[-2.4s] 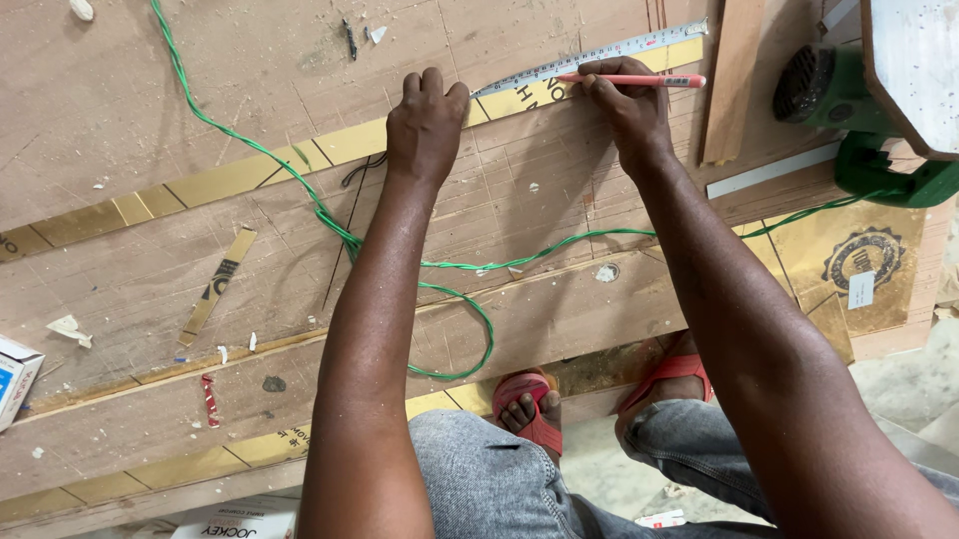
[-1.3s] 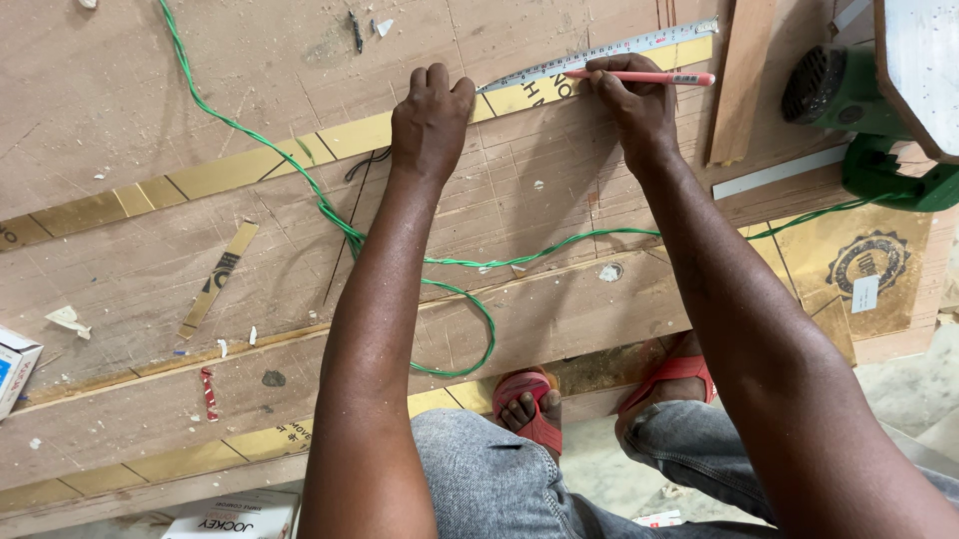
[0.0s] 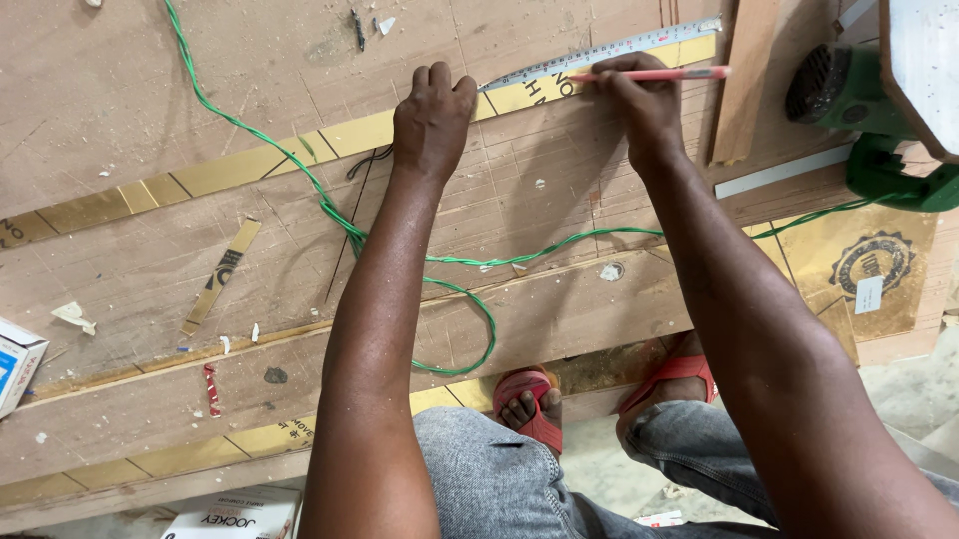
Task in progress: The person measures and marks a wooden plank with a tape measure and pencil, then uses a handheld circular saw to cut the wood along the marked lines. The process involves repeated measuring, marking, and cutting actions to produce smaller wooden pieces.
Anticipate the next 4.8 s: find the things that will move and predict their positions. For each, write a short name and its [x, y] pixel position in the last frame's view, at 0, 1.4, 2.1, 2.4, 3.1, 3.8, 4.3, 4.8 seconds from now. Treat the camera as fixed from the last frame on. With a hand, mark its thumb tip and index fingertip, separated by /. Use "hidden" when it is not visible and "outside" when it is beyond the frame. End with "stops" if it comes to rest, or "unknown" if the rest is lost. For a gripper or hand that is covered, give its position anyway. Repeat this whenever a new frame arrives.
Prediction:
blue tape measure: [481, 88] [476, 91] [473, 108] [473, 108] [478, 110] [480, 109] stops
pink pencil: [650, 75] [676, 198] stops
right hand: [612, 73]/[606, 66] [656, 193]/[671, 157] stops

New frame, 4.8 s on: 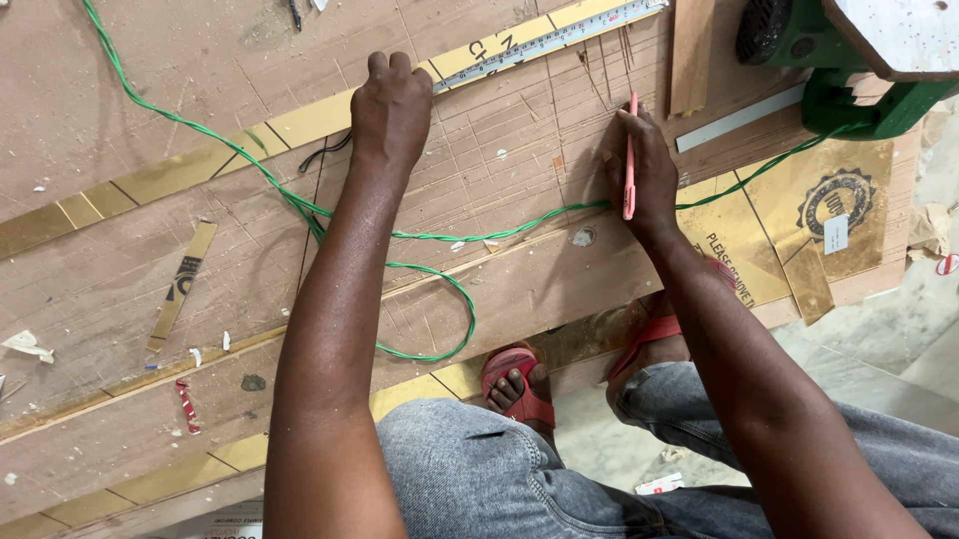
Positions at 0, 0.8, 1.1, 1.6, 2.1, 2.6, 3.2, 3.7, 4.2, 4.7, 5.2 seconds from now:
blue tape measure: [437, 87] [432, 84] [429, 84] [431, 83] [431, 83] [431, 83] [432, 83] [432, 84] [434, 84] [435, 83] [394, 129]
pink pencil: [629, 156] [662, 118] [617, 69] [580, 55] [580, 57] [580, 56] [581, 58] [582, 58] [582, 58] [593, 54] [612, 175]
left hand: [411, 90]/[410, 92] [405, 86]/[405, 93] [407, 89]/[406, 94] [408, 92]/[407, 98] [407, 92]/[407, 98] [409, 91]/[406, 98] [408, 91]/[406, 98] [408, 91]/[407, 98] [410, 92]/[409, 99] [409, 92]/[409, 100] [393, 86]/[383, 86]
right hand: [609, 158]/[622, 115] [633, 96]/[624, 81] [571, 66]/[573, 63] [537, 58]/[542, 58] [538, 59]/[542, 57] [538, 59]/[542, 57] [537, 58]/[543, 58] [538, 59]/[544, 60] [540, 60]/[544, 58] [547, 57]/[548, 54] [608, 159]/[602, 132]

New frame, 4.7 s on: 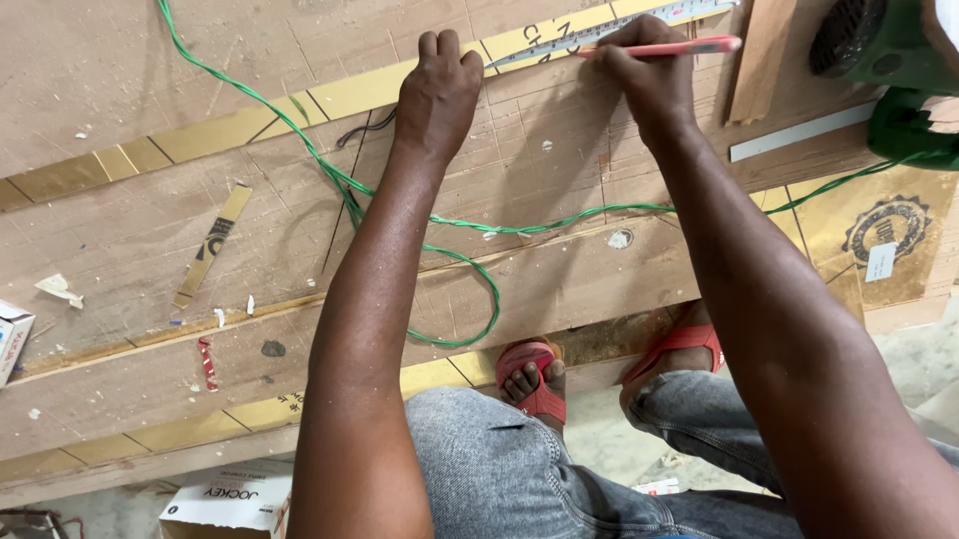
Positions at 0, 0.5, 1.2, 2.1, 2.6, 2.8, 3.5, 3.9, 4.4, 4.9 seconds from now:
blue tape measure: [489, 66] [443, 113] [461, 184] hidden hidden [505, 34] stops
pink pencil: [659, 49] [661, 181] [736, 108] [746, 145] [642, 150] [641, 135] [633, 123] stops
narrow wooden plank: [764, 51] [764, 51] [756, 49] [762, 20] outside outside outside outside stops
left hand: [458, 72]/[457, 81] [444, 66]/[434, 64] [485, 143]/[471, 109] [544, 13]/outside [544, 10]/outside [559, 10]/outside [581, 6]/outside [593, 19]/outside [595, 28]/outside [595, 32]/outside
right hand: [609, 48]/[610, 46] [659, 163]/[656, 135] [711, 116]/[768, 70] [727, 127]/[775, 93] [624, 153]/[662, 97] [616, 143]/[665, 84] [613, 127]/[662, 69] [607, 129]/[662, 68] stops

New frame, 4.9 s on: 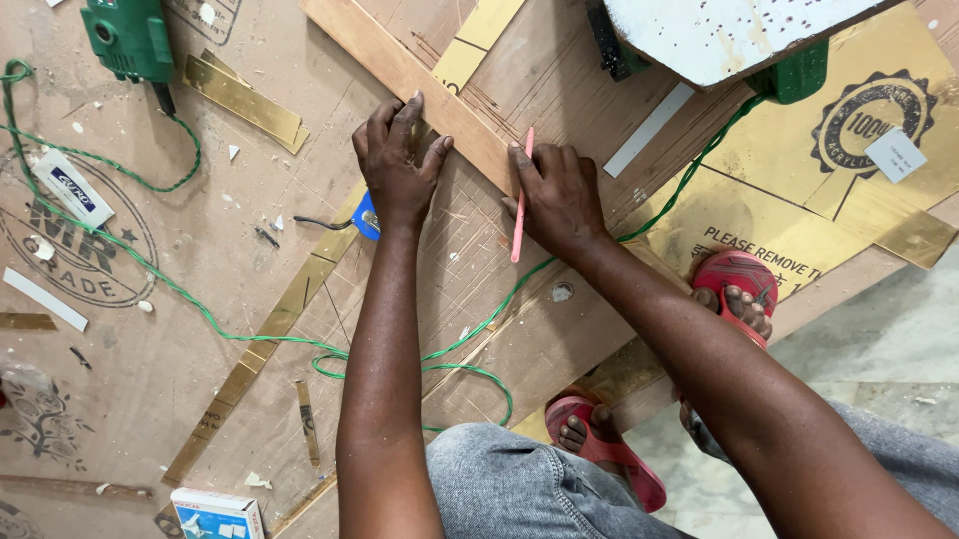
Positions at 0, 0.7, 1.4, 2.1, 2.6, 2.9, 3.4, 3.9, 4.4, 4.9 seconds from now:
narrow wooden plank: [423, 96] [422, 97] [422, 99] [426, 100] [430, 106] [432, 100] [449, 102] [442, 102] [446, 102] [457, 104]
green circular saw: [731, 27] [731, 27] [731, 27] [731, 27] [731, 27] [731, 27] [731, 27] outside outside outside
left hand: [451, 144]/[418, 95] [459, 146]/[418, 92] [459, 147]/[412, 81] [471, 150]/[406, 80] [453, 137]/[403, 68] [471, 147]/[407, 67] [481, 144]/[411, 62] [475, 151]/[413, 64] [477, 150]/[420, 67] [484, 151]/[425, 69]
right hand: [509, 207]/[513, 146] [509, 207]/[514, 149] [508, 211]/[515, 151] [508, 212]/[514, 153] [511, 211]/[516, 152] [517, 209]/[514, 165] [488, 277]/[478, 251] [835, 52]/[792, 56] [903, 9]/[892, 2] outside

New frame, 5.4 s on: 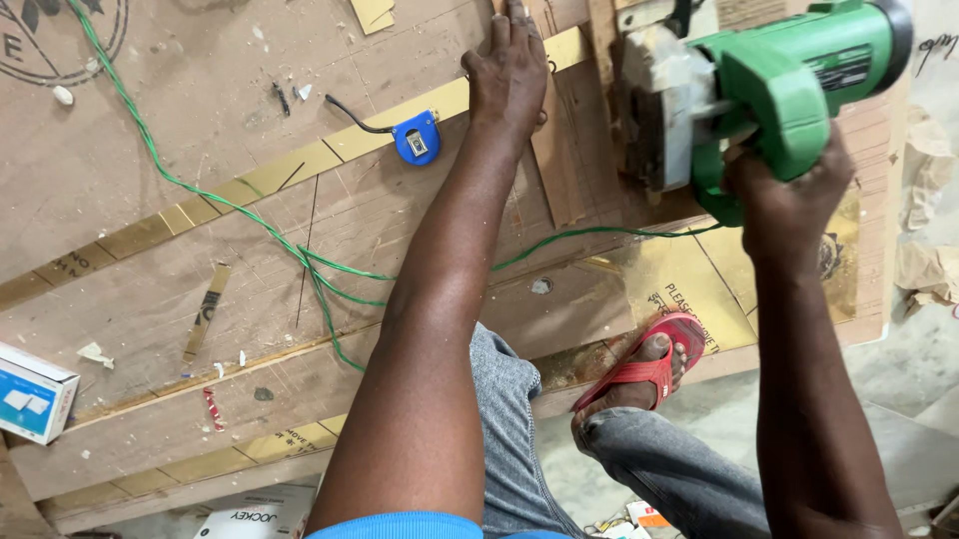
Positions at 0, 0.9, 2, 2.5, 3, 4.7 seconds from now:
green circular saw: [749, 93] [730, 86] [846, 52] [752, 66] [682, 88] [630, 86]
left hand: [538, 129]/[522, 16] [541, 123]/[520, 14] [531, 122]/[516, 16] [531, 119]/[516, 10] [540, 110]/[523, 12] [535, 55]/[532, 17]
right hand: [743, 152]/[756, 128] [711, 166]/[732, 132] [708, 161]/[726, 125] [688, 164]/[705, 130] [674, 172]/[692, 135] [660, 138]/[666, 119]

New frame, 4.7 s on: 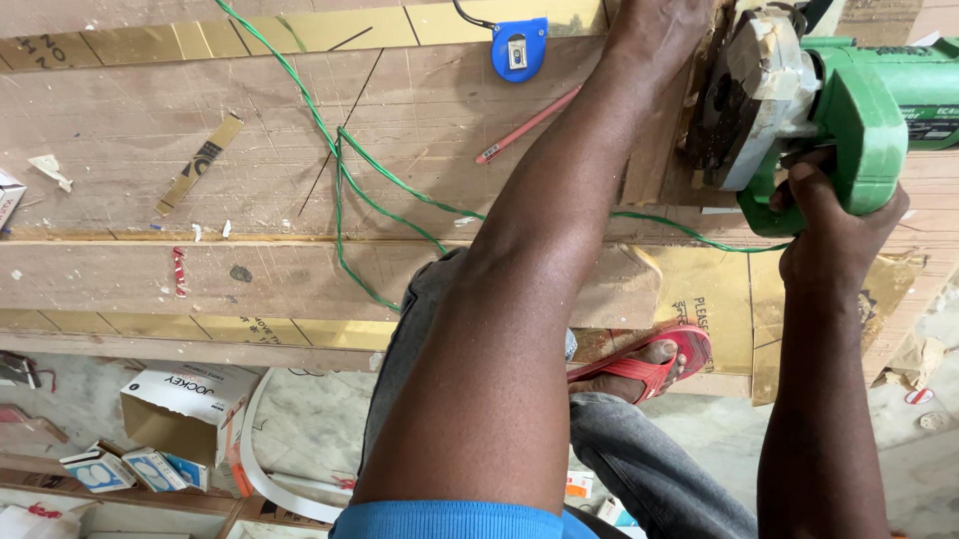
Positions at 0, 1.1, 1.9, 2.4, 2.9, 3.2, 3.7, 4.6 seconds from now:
narrow wooden plank: [676, 72] [672, 56] [687, 41] [689, 38] [700, 41] [713, 21] outside outside
green circular saw: [832, 108] [860, 108] outside outside outside outside outside [931, 181]
short gold laminate piece: hidden hidden hidden outside outside outside [739, 73] [344, 28]
left hand: [675, 28]/outside [663, 28]/outside [657, 25]/outside [664, 78]/outside [707, 55]/outside outside [707, 70]/[708, 53] [318, 5]/outside
right hand: [797, 177]/[815, 159] [806, 182]/[814, 177] [872, 58]/[883, 50] outside [932, 285]/[937, 276] [924, 277]/[923, 267] [923, 249]/[910, 229] [858, 278]/[847, 273]

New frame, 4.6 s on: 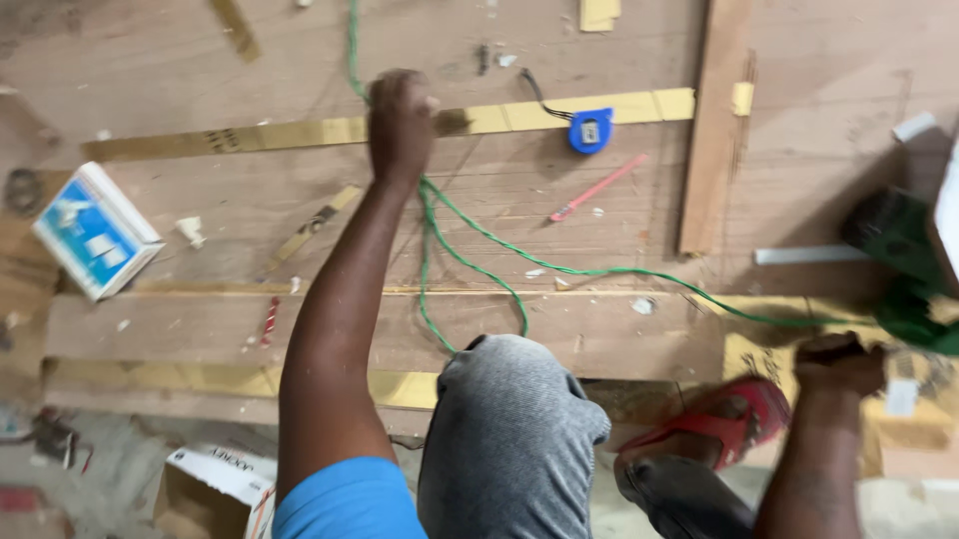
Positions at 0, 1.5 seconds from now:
blue tape measure: [590, 130] [601, 193]
short gold laminate piece: [442, 121] outside
left hand: [428, 105]/[422, 85] [602, 220]/[604, 170]
right hand: [874, 333]/[862, 328] [682, 199]/[684, 186]

